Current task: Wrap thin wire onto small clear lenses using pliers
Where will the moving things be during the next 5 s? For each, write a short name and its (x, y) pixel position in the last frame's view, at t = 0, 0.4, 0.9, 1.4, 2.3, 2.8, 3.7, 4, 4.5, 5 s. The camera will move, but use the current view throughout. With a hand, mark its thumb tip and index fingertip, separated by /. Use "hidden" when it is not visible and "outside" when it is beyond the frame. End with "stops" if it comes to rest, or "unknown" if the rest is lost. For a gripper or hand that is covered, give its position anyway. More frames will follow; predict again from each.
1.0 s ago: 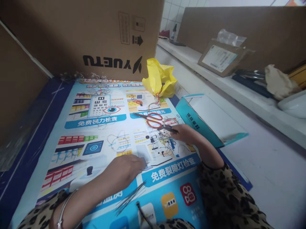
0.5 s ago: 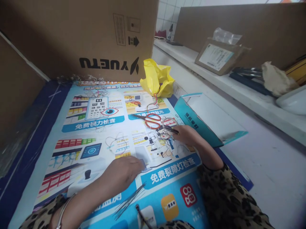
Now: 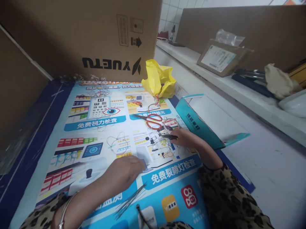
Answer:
dark needle-nose pliers: (170, 137) (175, 128) (178, 126) (170, 131) (175, 125) (177, 125) (173, 136) (172, 131) (179, 129) (146, 136)
left hand: (142, 171)/(148, 171) (142, 171)/(148, 171) (142, 171)/(148, 171) (142, 170)/(148, 170) (141, 170)/(148, 169) (141, 170)/(147, 169) (141, 170)/(147, 169) (141, 169)/(147, 169) (143, 168)/(148, 168) (134, 152)/(138, 152)
right hand: (171, 139)/(173, 139) (175, 135)/(177, 138) (178, 132)/(175, 131) (171, 132)/(170, 133) (175, 132)/(178, 134) (176, 132)/(179, 134) (176, 137)/(176, 138) (176, 140)/(176, 142) (178, 137)/(180, 138) (143, 145)/(145, 146)

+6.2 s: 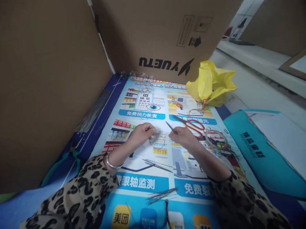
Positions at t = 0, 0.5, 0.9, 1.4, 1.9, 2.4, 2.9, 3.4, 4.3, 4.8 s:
dark needle-nose pliers: (173, 130) (175, 130) (192, 137) (194, 141) (178, 161) (179, 161) (180, 150) (173, 146) (169, 141) (172, 134)
short thin wire piece: hidden hidden (157, 164) (162, 166) (164, 157) (164, 157) (165, 145) (161, 143) (158, 135) (160, 138)
left hand: (156, 129)/(154, 133) (150, 124)/(150, 127) (155, 155)/(154, 158) (151, 160)/(156, 163) (155, 161)/(156, 163) (160, 165)/(157, 164) (157, 152)/(158, 153) (157, 147)/(155, 149) (151, 143)/(152, 144) (156, 138)/(157, 140)
right hand: (170, 135)/(172, 137) (174, 135)/(177, 139) (192, 141)/(194, 141) (194, 144)/(197, 145) (175, 165)/(179, 168) (179, 165)/(182, 168) (180, 153)/(182, 155) (174, 148)/(175, 152) (168, 144)/(169, 148) (165, 143)/(167, 142)

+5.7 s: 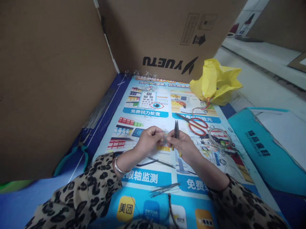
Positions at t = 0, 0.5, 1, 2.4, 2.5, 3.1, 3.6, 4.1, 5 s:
dark needle-nose pliers: (176, 131) (178, 131) (175, 133) (170, 142) (170, 142) (170, 142) (172, 140) (166, 146) (165, 147)
left hand: (165, 134)/(163, 135) (165, 135)/(163, 137) (166, 132)/(168, 133) (162, 129)/(160, 136) (162, 129)/(161, 136) (161, 132)/(161, 136) (160, 131)/(158, 137) (162, 131)/(160, 141) (163, 133)/(159, 142)
right hand: (168, 138)/(169, 138) (169, 137)/(170, 137) (167, 140)/(169, 139) (175, 139)/(170, 137) (175, 139)/(171, 136) (172, 142)/(169, 140) (174, 140)/(170, 138) (171, 142)/(167, 137) (171, 143)/(166, 139)

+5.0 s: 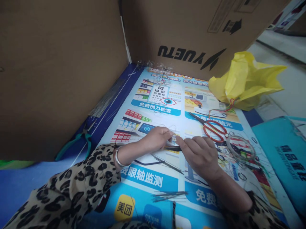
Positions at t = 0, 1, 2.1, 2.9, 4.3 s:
dark needle-nose pliers: (175, 148) (177, 155) (188, 133) stops
left hand: (175, 132)/(169, 142) (173, 149)/(172, 150) (169, 130)/(168, 127) (170, 128)/(170, 127) (176, 134)/(172, 133)
right hand: (183, 145)/(177, 140) (178, 154)/(179, 156) (191, 135)/(190, 135) (191, 134)/(190, 133) (190, 133)/(191, 136)

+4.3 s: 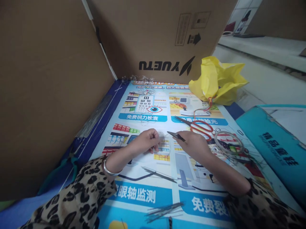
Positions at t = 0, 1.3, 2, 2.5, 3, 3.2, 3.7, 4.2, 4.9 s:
dark needle-nose pliers: (177, 136) (179, 134) (178, 135) (178, 135) (182, 134) (178, 138) (175, 141) (175, 143) (174, 144)
clear wire-rimmed lens: (163, 144) (166, 146) (166, 146) (166, 146) (165, 143) (165, 143) (165, 147) stops
left hand: (162, 141)/(158, 140) (166, 140)/(162, 142) (165, 139)/(161, 142) (165, 141)/(163, 143) (162, 137)/(160, 139) (161, 136)/(159, 138) (165, 142)/(162, 143) (165, 144)/(163, 145) (166, 146)/(164, 147)
right hand: (177, 137)/(180, 140) (181, 135)/(179, 132) (182, 134)/(181, 132) (182, 136)/(179, 134) (181, 136)/(178, 131) (180, 137)/(176, 134) (179, 140)/(174, 137) (179, 144)/(179, 145) (179, 144)/(175, 142)

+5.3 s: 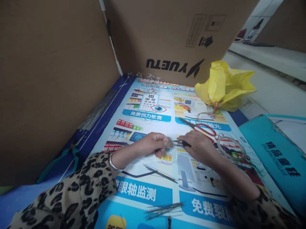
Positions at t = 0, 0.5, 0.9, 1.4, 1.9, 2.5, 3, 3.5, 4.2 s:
dark needle-nose pliers: (182, 143) (189, 136) (180, 143) (179, 143) stops
right hand: (183, 144)/(178, 140) (187, 138)/(183, 135) (184, 142)/(179, 139) (184, 142)/(181, 140) (186, 142)/(183, 140) (184, 143)/(181, 140) (185, 144)/(181, 142) stops

